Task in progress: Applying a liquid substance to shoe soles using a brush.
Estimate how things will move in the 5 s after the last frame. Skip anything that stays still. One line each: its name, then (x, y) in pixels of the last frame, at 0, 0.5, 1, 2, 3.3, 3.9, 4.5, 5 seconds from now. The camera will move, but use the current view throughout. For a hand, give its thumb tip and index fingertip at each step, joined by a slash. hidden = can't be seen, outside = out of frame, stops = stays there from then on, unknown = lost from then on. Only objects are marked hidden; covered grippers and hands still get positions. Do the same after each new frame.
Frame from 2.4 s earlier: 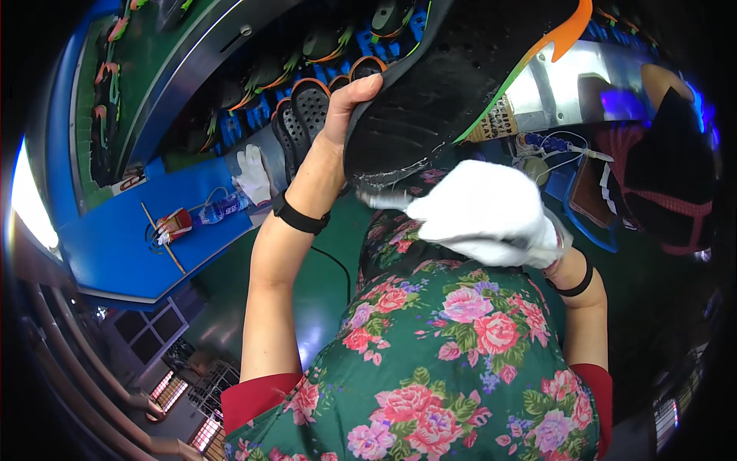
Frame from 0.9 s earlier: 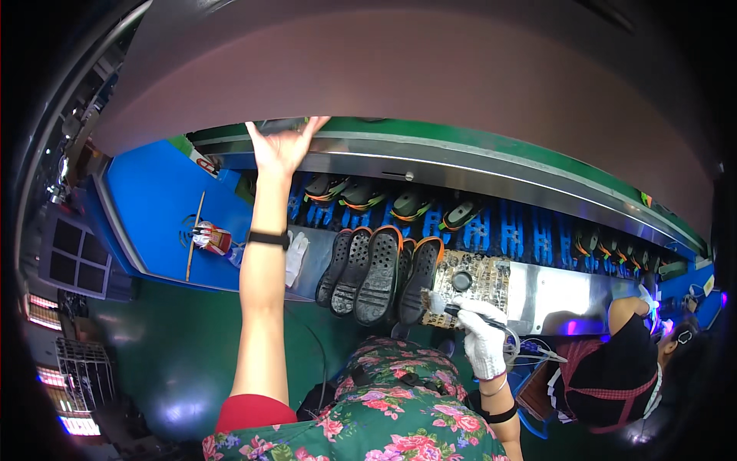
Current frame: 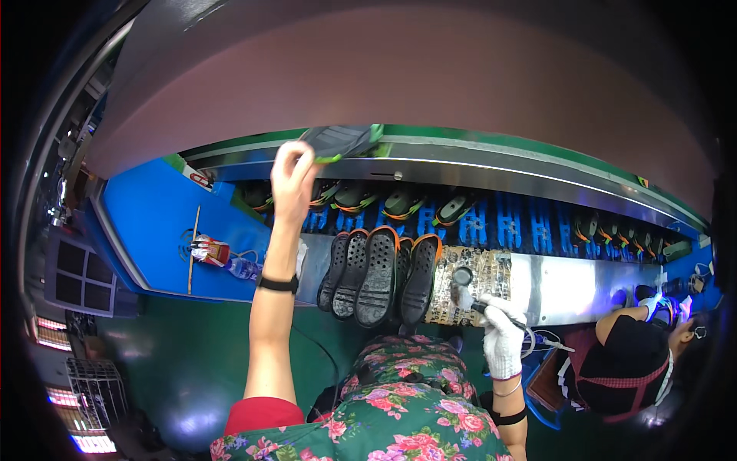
glue brush with feed tube: (473, 303) (481, 289) (490, 286) (518, 243) (468, 299) (459, 314) (463, 314) (463, 319)
black sole with orange-green trim: (281, 112) (290, 99) stops
black sole with orange-green trim: (340, 142) (376, 283) (463, 323) (474, 291) (450, 267) (448, 250) (447, 236) (454, 234)
left hand: (311, 157)/(304, 148) (329, 213)/(352, 214) (433, 287)/(486, 319) (435, 269)/(489, 273) (403, 244)/(476, 267) (402, 232)/(476, 250) (388, 222)/(477, 232) (389, 217)/(485, 231)
right hand: (491, 314)/(492, 301) (506, 307)/(505, 291) (504, 308)/(503, 289) (510, 300)/(516, 283) (473, 331)/(476, 320) (466, 347)/(470, 334) (470, 347)/(476, 334) (473, 350)/(476, 338)

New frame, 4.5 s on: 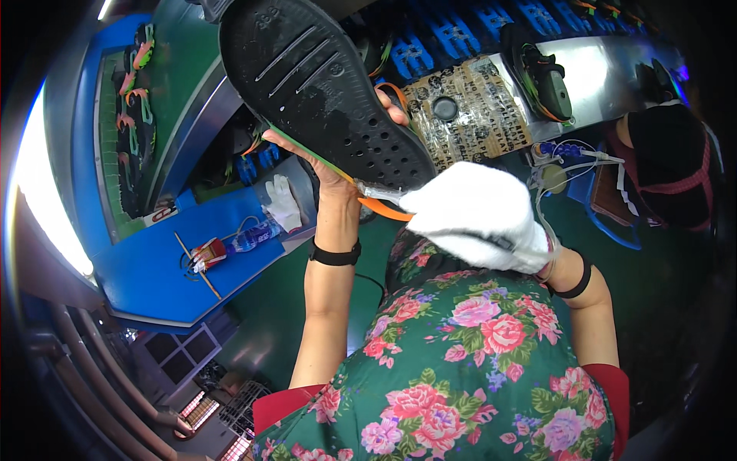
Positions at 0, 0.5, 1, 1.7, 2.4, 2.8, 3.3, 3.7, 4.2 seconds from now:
glue brush with feed tube: (389, 195) (394, 199) (383, 199) (402, 200) (413, 237) (434, 139) (425, 153) (414, 80) (398, 77)
black sole with orange-green trim: (325, 106) (322, 101) (343, 97) (366, 109) (404, 121) (404, 145) (412, 131) (426, 138) (418, 134)
left hand: (253, 147)/(359, 75) (243, 147)/(359, 68) (256, 131)/(367, 65) (268, 117)/(396, 69) (351, 81)/(431, 98) (382, 144)/(413, 133) (358, 159)/(403, 136) (369, 151)/(444, 121) (372, 154)/(443, 132)
right hand: (430, 230)/(417, 217) (438, 232)/(422, 221) (427, 236)/(417, 232) (443, 238)/(423, 232) (456, 235)/(445, 229) (466, 171)/(457, 158) (463, 198)/(453, 181) (471, 167)/(443, 128) (452, 170)/(420, 135)

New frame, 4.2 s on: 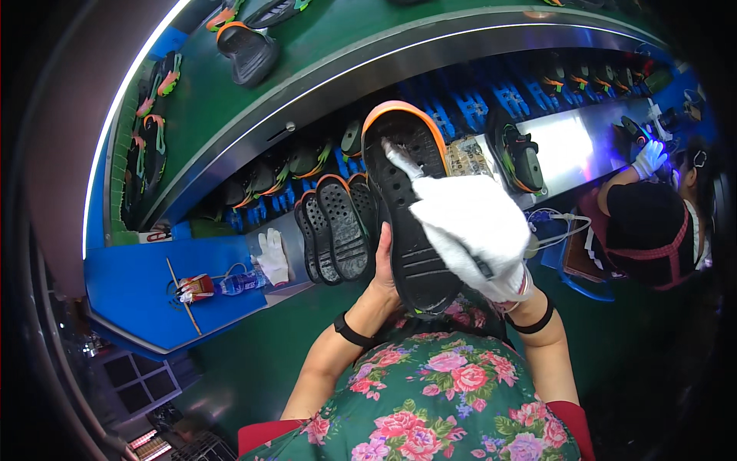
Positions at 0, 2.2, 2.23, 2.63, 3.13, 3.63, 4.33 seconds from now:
glue brush with feed tube: (407, 165) (397, 277) (397, 284) (396, 292) (404, 251) (471, 136) (467, 223)
black sole with orange-green trim: (409, 207) (393, 174) (394, 179) (421, 184) (439, 180) (434, 204) (254, 205)
left hand: (368, 220)/(430, 207) (330, 178)/(413, 148) (330, 179)/(414, 150) (358, 176)/(429, 171) (370, 175)/(412, 175) (396, 196)/(448, 199) (219, 256)/(294, 184)
right hand: (436, 237)/(417, 210) (432, 292)/(423, 287) (436, 295)/(428, 289) (432, 313)/(421, 305) (438, 272)/(432, 266) (493, 171)/(487, 157) (493, 225)/(489, 210)

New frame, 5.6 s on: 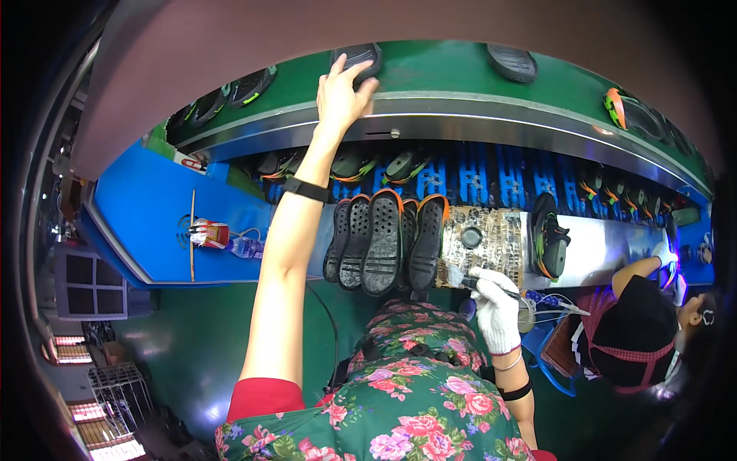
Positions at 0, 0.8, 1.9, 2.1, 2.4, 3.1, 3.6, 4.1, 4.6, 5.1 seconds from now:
glue brush with feed tube: (464, 280) (506, 271) (479, 234) (503, 210) (491, 224) (487, 229) (460, 258) (469, 250) (454, 277) (461, 274)
black sole with orange-green trim: (357, 60) (300, 202) (457, 262) (469, 267) (482, 274) (468, 257) (451, 246) (447, 236) (453, 221) (446, 211)
left hand: (375, 84)/(361, 62) (224, 189)/(218, 179) (398, 231)/(476, 237) (412, 240)/(487, 250) (442, 245)/(495, 254) (421, 242)/(475, 241) (406, 232)/(463, 234) (403, 212)/(467, 223) (399, 204)/(481, 225) (385, 200)/(474, 221)
right hand: (484, 285)/(480, 272) (525, 284)/(525, 266) (499, 267)/(503, 254) (510, 262)/(514, 240) (502, 288)/(501, 265) (478, 284)/(481, 259) (474, 302)/(479, 286) (469, 298)/(468, 282) (461, 318)/(460, 302) (471, 314)/(474, 303)

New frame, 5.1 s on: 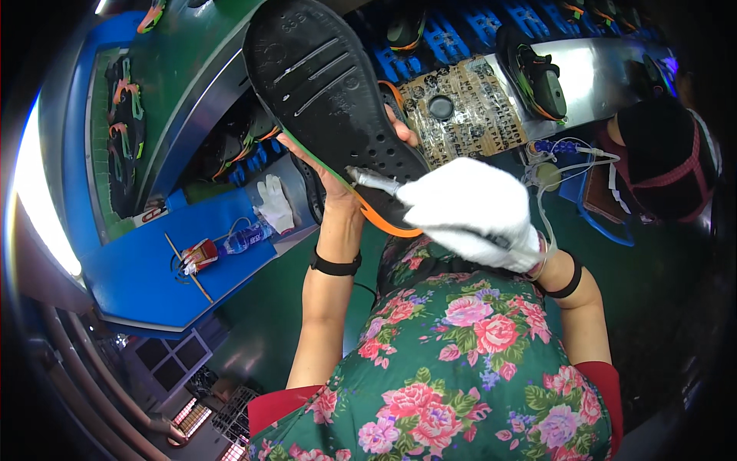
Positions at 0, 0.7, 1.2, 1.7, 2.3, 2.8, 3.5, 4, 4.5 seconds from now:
glue brush with feed tube: (382, 183) (384, 193) (384, 193) (392, 195) (407, 202) (420, 188) (410, 203) (412, 195) (421, 221)
black sole with orange-green trim: (336, 115) (319, 113) (305, 104) (308, 83) (348, 69) (353, 71) (343, 89) (354, 87) (381, 98)
left hand: (268, 149)/(381, 105) (253, 151)/(365, 104) (235, 164)/(358, 88) (296, 111)/(379, 95) (240, 123)/(390, 82) (245, 120)/(399, 68) (248, 124)/(389, 78) (258, 125)/(390, 68) (274, 98)/(412, 64)
right hand: (425, 224)/(413, 215) (429, 224)/(418, 211) (431, 231)/(418, 218) (441, 237)/(426, 228) (459, 257)/(437, 252) (456, 235)/(450, 225) (452, 242)/(443, 234) (453, 236)/(454, 228) (464, 230)/(468, 226)

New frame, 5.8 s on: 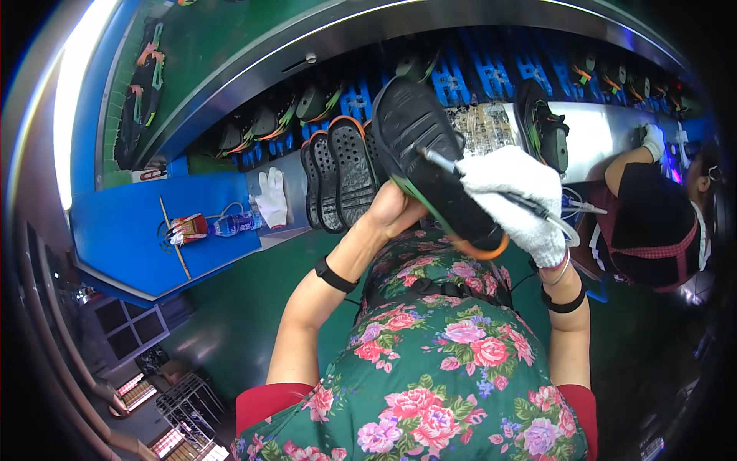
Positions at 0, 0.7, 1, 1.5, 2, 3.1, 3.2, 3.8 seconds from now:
glue brush with feed tube: (444, 163) (453, 145) (461, 115) (436, 154) (430, 145) (427, 141) (437, 130) (411, 207)
black sole with orange-green trim: (435, 171) (428, 156) (455, 174) (430, 159) (407, 128) (406, 121) (401, 120) (392, 103)
left hand: (416, 158)/(444, 155) (378, 162)/(447, 149) (415, 181)/(468, 174) (385, 168)/(453, 164) (359, 134)/(449, 115) (369, 130)/(425, 108) (370, 128)/(426, 104) (349, 109)/(442, 87)
right hand: (479, 198)/(474, 183) (480, 207)/(478, 191) (477, 203)/(461, 168) (469, 216)/(461, 189) (447, 217)/(438, 193) (462, 192)/(461, 172) (467, 188)/(468, 170) (446, 247)/(444, 234)

